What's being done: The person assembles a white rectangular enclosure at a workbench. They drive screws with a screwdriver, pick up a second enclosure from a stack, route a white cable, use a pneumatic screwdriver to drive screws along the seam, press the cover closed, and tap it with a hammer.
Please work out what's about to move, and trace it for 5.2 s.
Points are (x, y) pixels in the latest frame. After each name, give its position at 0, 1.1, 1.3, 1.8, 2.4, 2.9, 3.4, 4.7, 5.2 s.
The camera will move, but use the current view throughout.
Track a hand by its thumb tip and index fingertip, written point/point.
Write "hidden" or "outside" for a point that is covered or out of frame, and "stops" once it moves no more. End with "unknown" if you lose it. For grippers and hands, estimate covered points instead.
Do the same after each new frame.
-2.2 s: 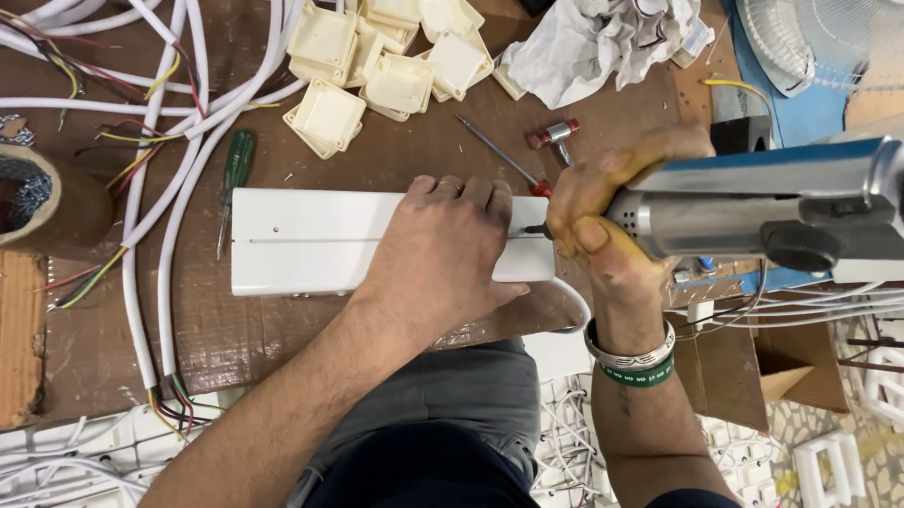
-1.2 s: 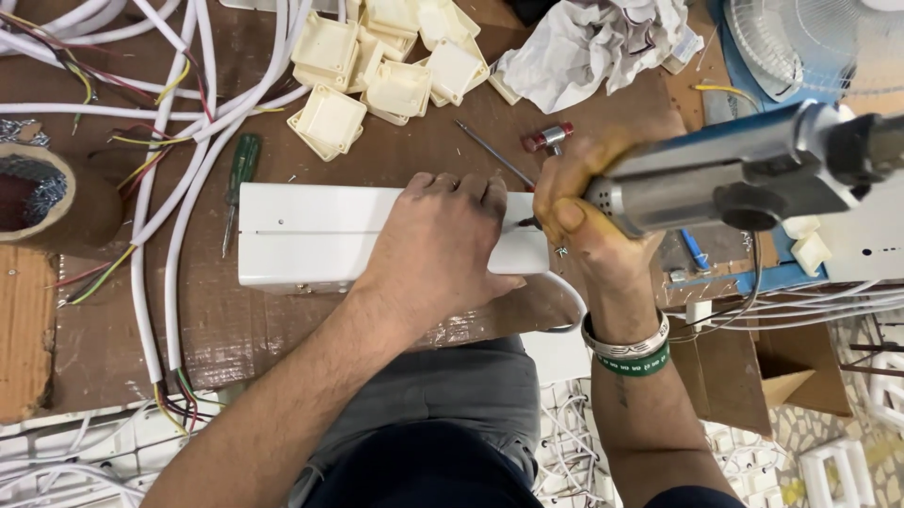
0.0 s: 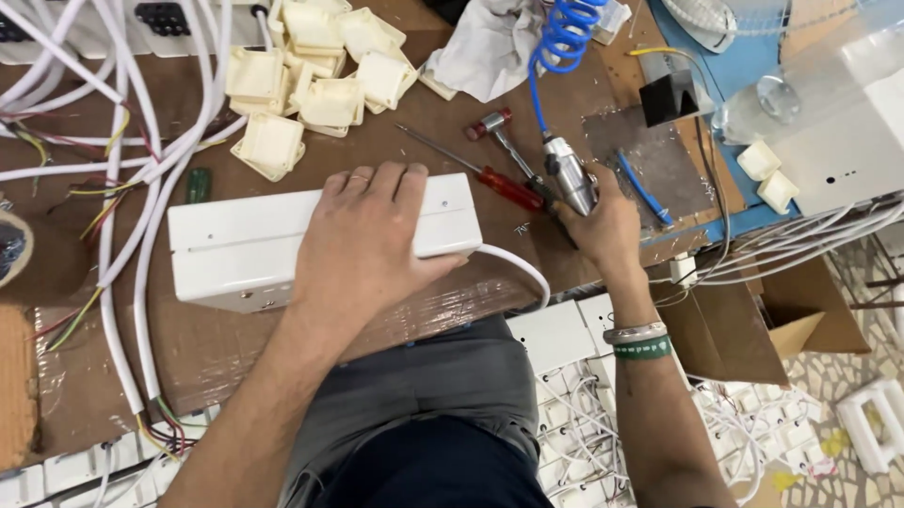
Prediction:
white rectangular enclosure: (328, 243) (328, 237) (336, 243) (270, 234) (272, 224) (281, 228) (324, 235) (282, 242) (275, 243)
red-headed hammer with black grip: (528, 174) (528, 174) (528, 174) (528, 174) (528, 174) (528, 174) (516, 167) (332, 126) (382, 143)
left hand: (465, 257)/(409, 172) (437, 255)/(381, 169) (342, 281)/(252, 192) (116, 242)/(165, 193) (119, 229)/(171, 192) (126, 225)/(174, 189) (167, 227)/(210, 203) (95, 252)/(154, 200) (85, 254)/(151, 202)
right hand: (563, 210)/(592, 166) (524, 236)/(525, 219) (529, 219)/(526, 204) (376, 158)/(358, 145) (310, 227)/(290, 210) (266, 212)/(244, 200) (509, 203)/(499, 192) (391, 178)/(349, 104) (447, 187)/(406, 122)

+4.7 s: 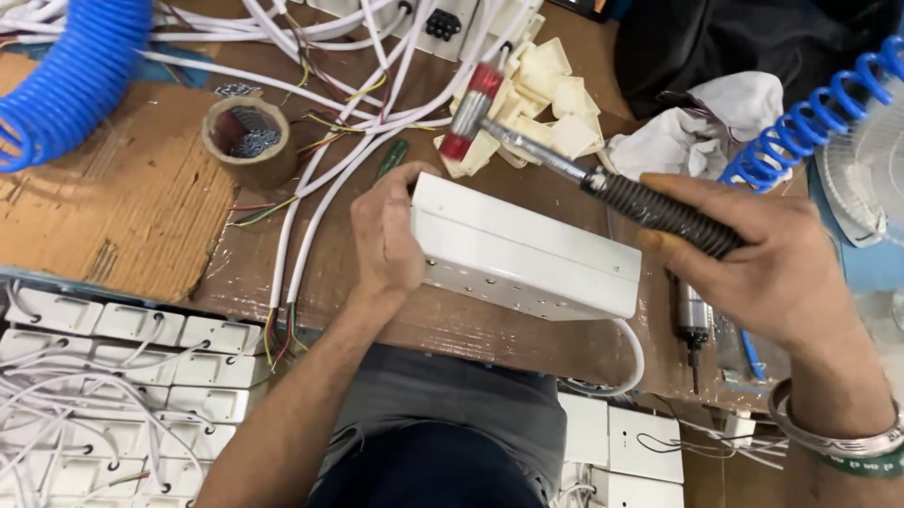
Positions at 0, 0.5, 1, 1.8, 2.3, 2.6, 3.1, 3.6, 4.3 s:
red-headed hammer with black grip: (600, 183) (622, 211) (646, 227) (601, 194) (598, 200) (618, 198) (676, 263) (653, 237) (653, 237)
left hand: (402, 197)/(438, 175) (402, 195)/(438, 176) (407, 198)/(441, 176) (403, 200)/(439, 179) (404, 200)/(436, 177) (412, 204)/(444, 184) (420, 201)/(446, 180) (425, 203)/(449, 181) (423, 201)/(455, 190)
right hand: (652, 246)/(655, 181) (684, 272)/(679, 210) (711, 288)/(706, 233) (665, 252)/(666, 198) (658, 255)/(662, 201) (674, 256)/(684, 206) (684, 308)/(695, 294) (627, 302)/(621, 288) (621, 300)/(625, 303)

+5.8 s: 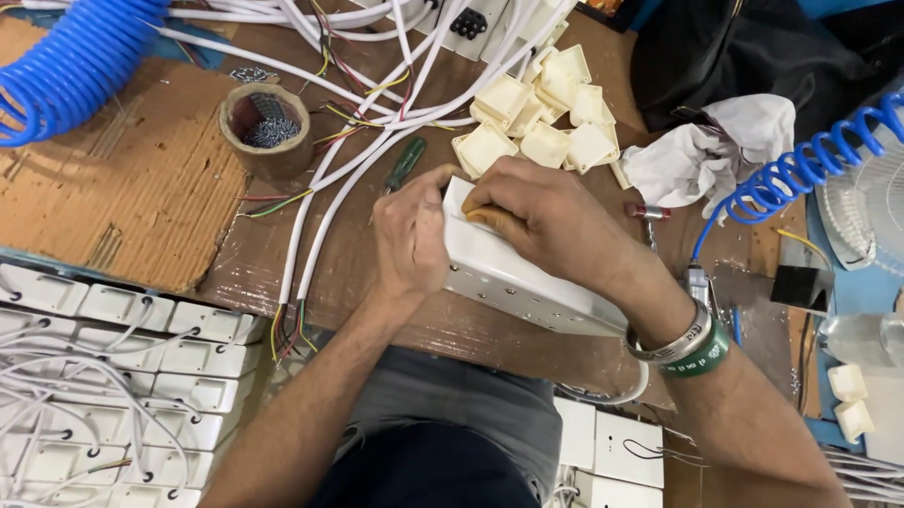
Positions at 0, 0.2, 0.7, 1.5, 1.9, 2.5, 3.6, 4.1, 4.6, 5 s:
left hand: (426, 189)/(462, 173) (427, 188)/(461, 170) (427, 187)/(466, 173) (424, 189)/(460, 171) (469, 240)/(462, 173) (483, 288)/(468, 201) stops

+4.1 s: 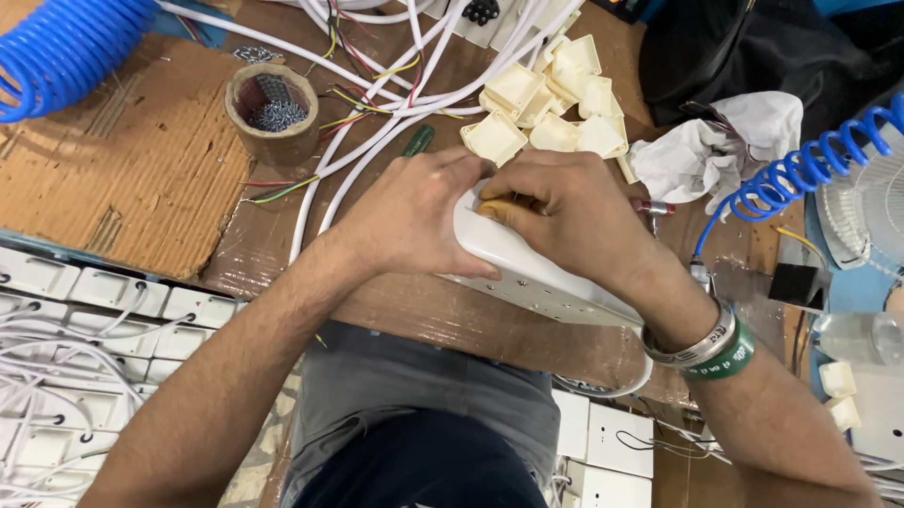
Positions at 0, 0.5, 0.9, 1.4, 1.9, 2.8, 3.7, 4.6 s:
silver pneumatic screwdriver: (703, 289) (703, 289) (703, 289) (703, 289) (703, 289) (703, 289) (711, 303) (705, 75)
left hand: (494, 276)/(480, 189) (495, 273)/(486, 185) (498, 278)/(485, 187) (493, 277)/(487, 184) (491, 279)/(487, 186) (492, 265)/(498, 186) (474, 272)/(494, 179) (478, 269)/(494, 174)
right hand: (493, 213)/(488, 206) (501, 214)/(485, 210) (497, 212)/(490, 207) (506, 214)/(485, 204) (497, 216)/(486, 204) (498, 211)/(500, 210) (705, 306)/(706, 309) (569, 93)/(602, 28)

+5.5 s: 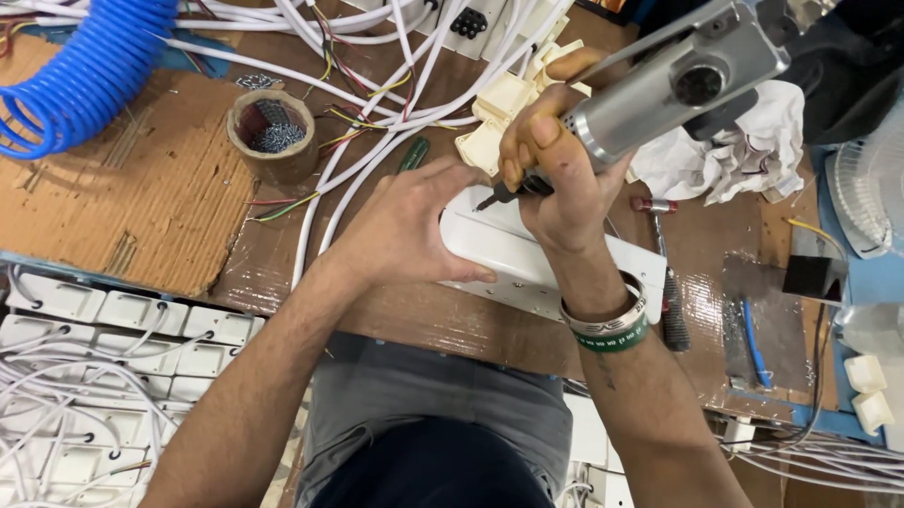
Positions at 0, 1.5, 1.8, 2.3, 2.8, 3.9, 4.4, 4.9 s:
silver pneumatic screwdriver: (653, 102) (639, 113) (641, 111) (635, 105) (636, 106) (623, 107) stops
right hand: (538, 125)/(560, 64) (513, 148)/(544, 80) (510, 147)/(544, 90) (505, 149)/(539, 98) (505, 151)/(533, 85) (493, 157)/(526, 103) (492, 154)/(522, 85) (493, 153)/(530, 109)

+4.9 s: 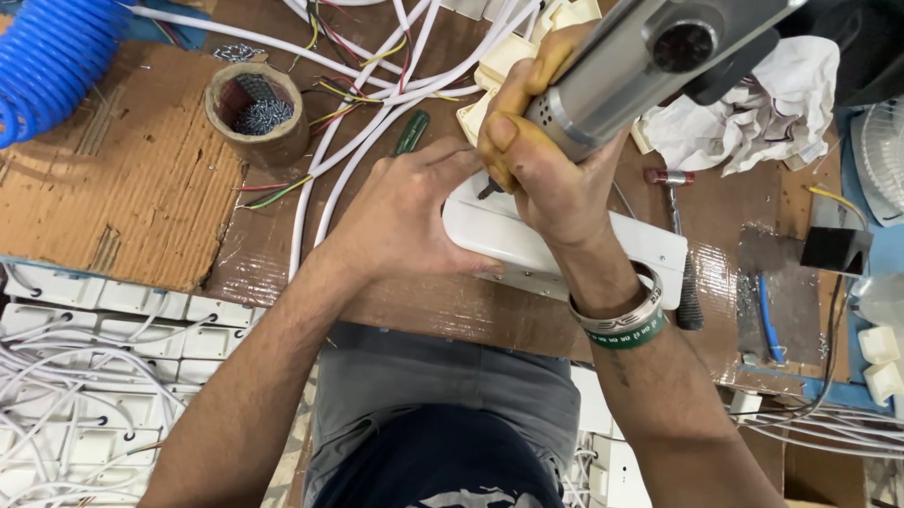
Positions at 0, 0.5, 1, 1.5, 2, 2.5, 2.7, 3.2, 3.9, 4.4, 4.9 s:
white rectangular enclosure: (562, 237) (561, 239) (556, 244) (557, 246) (553, 248) (547, 256) (549, 312) (518, 318) (508, 334) (573, 269) (570, 249)
silver pneumatic screwdriver: (638, 68) (632, 75) (626, 86) (800, 110) outside (884, 273) (762, 295) (761, 321) stops
left hand: (488, 263)/(489, 157) (488, 262)/(489, 159) (480, 261)/(490, 164) (480, 260)/(491, 162) (507, 275)/(510, 173) (566, 308)/(575, 212) (488, 351)/(528, 264) (484, 378)/(444, 281) (402, 258)/(403, 257) (484, 210)/(479, 151) (468, 165)/(498, 132)
right hand: (492, 127)/(532, 76) (488, 132)/(528, 66) (480, 131)/(521, 49) (612, 97)/(646, 67) (840, 242)/(896, 215) (764, 266)/(821, 252) (706, 297)/(744, 289) (644, 323)/(595, 327) (594, 345)/(590, 324) (592, 327)/(657, 262) (578, 312)/(649, 242)

